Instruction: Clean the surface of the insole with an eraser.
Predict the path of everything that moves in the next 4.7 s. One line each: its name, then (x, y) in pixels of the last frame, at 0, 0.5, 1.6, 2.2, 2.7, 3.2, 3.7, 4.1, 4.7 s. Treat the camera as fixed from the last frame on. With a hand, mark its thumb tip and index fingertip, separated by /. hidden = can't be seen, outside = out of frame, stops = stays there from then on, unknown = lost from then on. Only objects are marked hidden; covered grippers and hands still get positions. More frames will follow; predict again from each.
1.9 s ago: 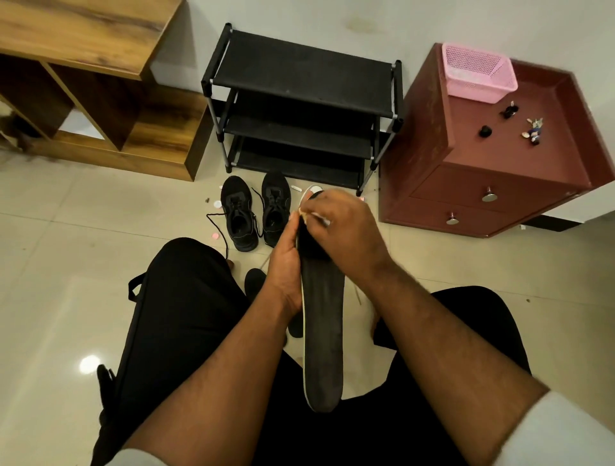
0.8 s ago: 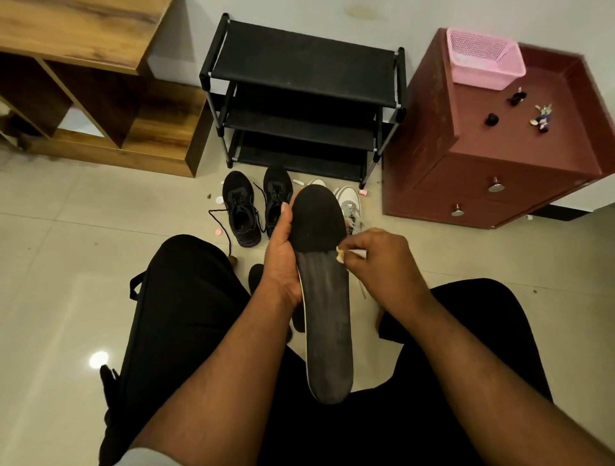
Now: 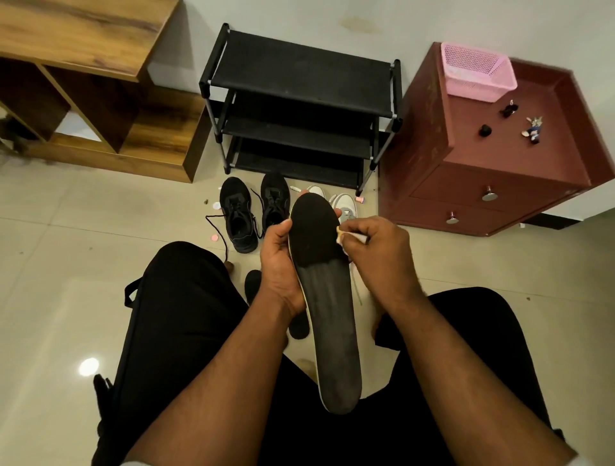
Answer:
black insole with pale edge: (328, 296) (332, 290) (326, 299) (327, 292) (333, 294) (333, 296) (328, 287) (332, 291) (321, 257)
small yellowish eraser in white wrapper: (343, 236) (340, 238) (313, 230) (324, 206) (306, 203) (307, 245) (334, 247) (322, 237) (347, 234)
left hand: (293, 222)/(333, 222) (283, 211)/(327, 217) (284, 211)/(323, 210) (299, 208)/(332, 211) (288, 213)/(329, 215) (269, 211)/(323, 216) (273, 208)/(313, 206) (272, 209)/(311, 204) (284, 212)/(335, 216)
right hand: (342, 231)/(339, 221) (337, 235)/(332, 224) (304, 228)/(297, 215) (318, 202)/(315, 194) (309, 205)/(302, 199) (315, 255)/(304, 248) (339, 255)/(332, 249) (327, 243)/(319, 237) (345, 234)/(347, 225)

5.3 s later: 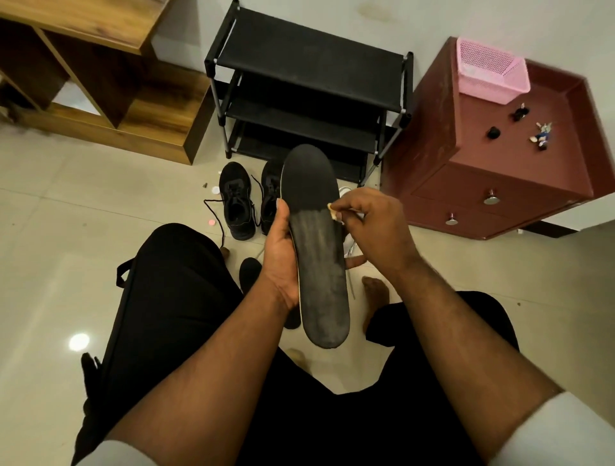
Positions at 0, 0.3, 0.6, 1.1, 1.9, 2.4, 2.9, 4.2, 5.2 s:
black insole with pale edge: (317, 244) (310, 245) (321, 250) (319, 248) (321, 252) (319, 251) (316, 249) (315, 251) (322, 260)
small yellowish eraser in white wrapper: (334, 211) (328, 264) (337, 214) (335, 243) (332, 215) (328, 256) (319, 271) (314, 263) (315, 219)
left hand: (285, 200)/(339, 208) (278, 199)/(329, 214) (292, 205)/(342, 219) (290, 202)/(338, 217) (297, 203)/(341, 219) (298, 206)/(338, 224) (294, 205)/(342, 224) (299, 209)/(345, 231) (308, 213)/(347, 227)
right hand: (347, 211)/(335, 205) (335, 265)/(328, 260) (349, 214)/(336, 211) (349, 244)/(340, 248) (344, 215)/(337, 224) (341, 255)/(333, 261) (327, 270)/(322, 275) (324, 265)/(315, 269) (326, 220)/(320, 225)

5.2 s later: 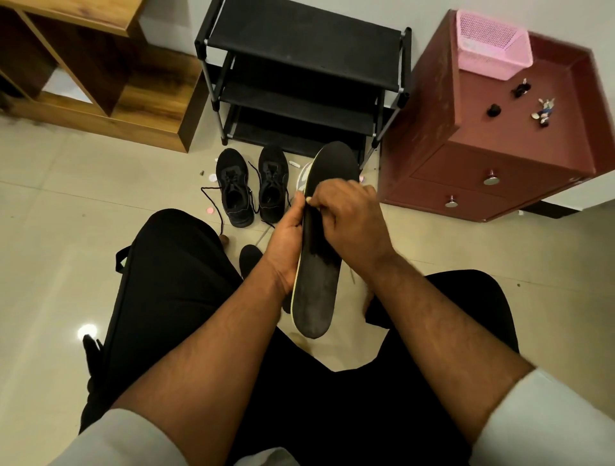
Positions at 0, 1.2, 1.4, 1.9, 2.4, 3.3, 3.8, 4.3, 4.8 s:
black insole with pale edge: (318, 242) (315, 244) (313, 245) (324, 246) (319, 245) (310, 232) (306, 234) stops
small yellowish eraser in white wrapper: (309, 200) (307, 223) (307, 216) (325, 202) (326, 213) (326, 240) (330, 250) (318, 259) (295, 270)
left hand: (303, 195)/(342, 208) (301, 195)/(343, 211) (298, 197)/(338, 210) (304, 196)/(339, 207) (305, 203)/(335, 213) (266, 187)/(332, 194) (252, 189)/(319, 190) (250, 189)/(305, 190) (257, 187)/(319, 196)
right hand: (320, 201)/(315, 207) (320, 227)/(309, 230) (316, 218)/(307, 221) (333, 201)/(326, 209) (328, 214)/(325, 209) (325, 240)/(319, 232) (332, 252)/(325, 245) (321, 264)/(314, 259) (307, 276)/(297, 273)

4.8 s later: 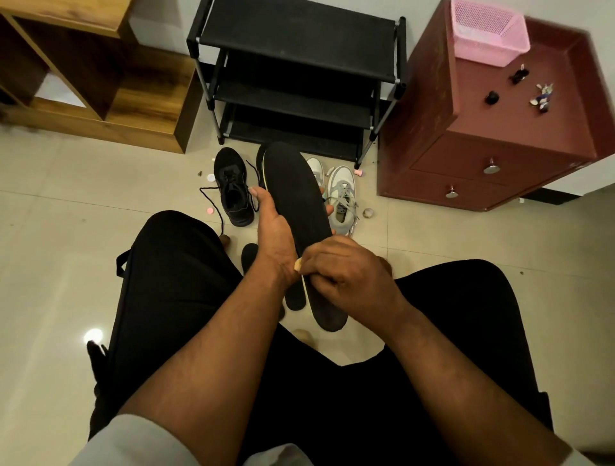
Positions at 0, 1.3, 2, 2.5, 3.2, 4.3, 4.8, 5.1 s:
black insole with pale edge: (307, 231) (308, 250) (313, 236) (327, 244) (314, 214) (282, 194) (292, 185) (287, 192)
small yellowish eraser in white wrapper: (299, 265) (302, 233) (314, 257) (333, 164) (345, 228) (314, 274) (327, 220) (327, 256)
left hand: (256, 183)/(319, 190) (282, 183)/(340, 199) (268, 180)/(327, 191) (285, 182)/(339, 197) (295, 179)/(346, 194) (250, 180)/(315, 173) (264, 176)/(326, 175) (255, 182)/(316, 175)
right hand: (311, 271)/(301, 268) (313, 237)/(302, 236) (322, 269)/(313, 263) (343, 166)/(335, 164) (344, 230)/(345, 223) (322, 280)/(310, 271) (322, 212)/(323, 202) (325, 258)/(324, 247)

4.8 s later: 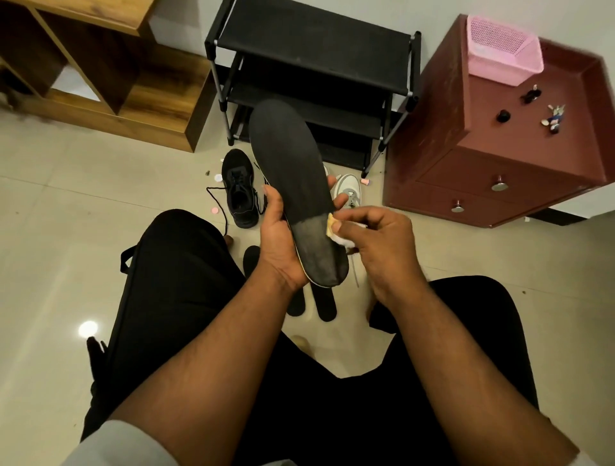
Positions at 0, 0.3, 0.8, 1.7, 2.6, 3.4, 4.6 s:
black insole with pale edge: (303, 192) (297, 198) (315, 203) (315, 191) (310, 186) (312, 185) (315, 183)
small yellowish eraser in white wrapper: (336, 230) (334, 266) (333, 218) (329, 210) (321, 263) (324, 261) (318, 259)
left hand: (275, 181)/(337, 184) (265, 186)/(326, 183) (289, 193)/(350, 199) (298, 189)/(344, 197) (287, 191)/(337, 194) stops
right hand: (332, 221)/(334, 211) (332, 267)/(331, 256) (342, 215)/(336, 214) (338, 213)/(332, 205) (325, 267)/(320, 256) (322, 248)/(318, 240) (319, 249)/(311, 240)

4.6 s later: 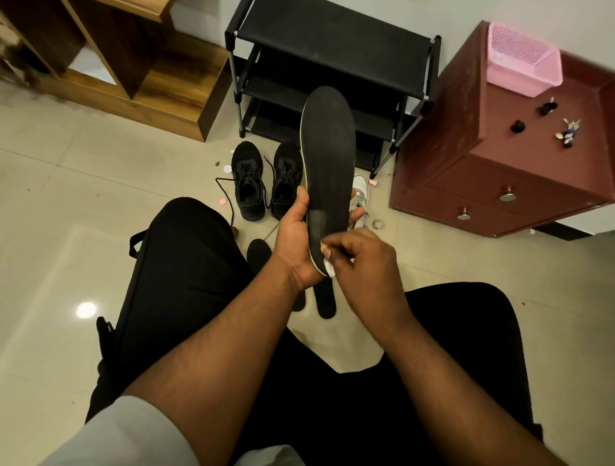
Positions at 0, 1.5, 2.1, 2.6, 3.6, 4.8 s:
black insole with pale edge: (329, 181) (343, 183) (334, 196) (328, 189) (333, 184) (341, 190)
small yellowish eraser in white wrapper: (327, 257) (332, 208) (324, 260) (320, 263) (330, 262) (349, 262)
left hand: (303, 188)/(351, 195) (317, 196)/(356, 206) (309, 194)/(355, 208) (305, 194)/(352, 210) (308, 189)/(365, 204) (323, 198)/(358, 212)
right hand: (328, 247)/(321, 238) (332, 202)/(331, 195) (337, 263)/(322, 250) (331, 260)/(315, 253) (339, 263)/(332, 261) (358, 264)/(350, 260)

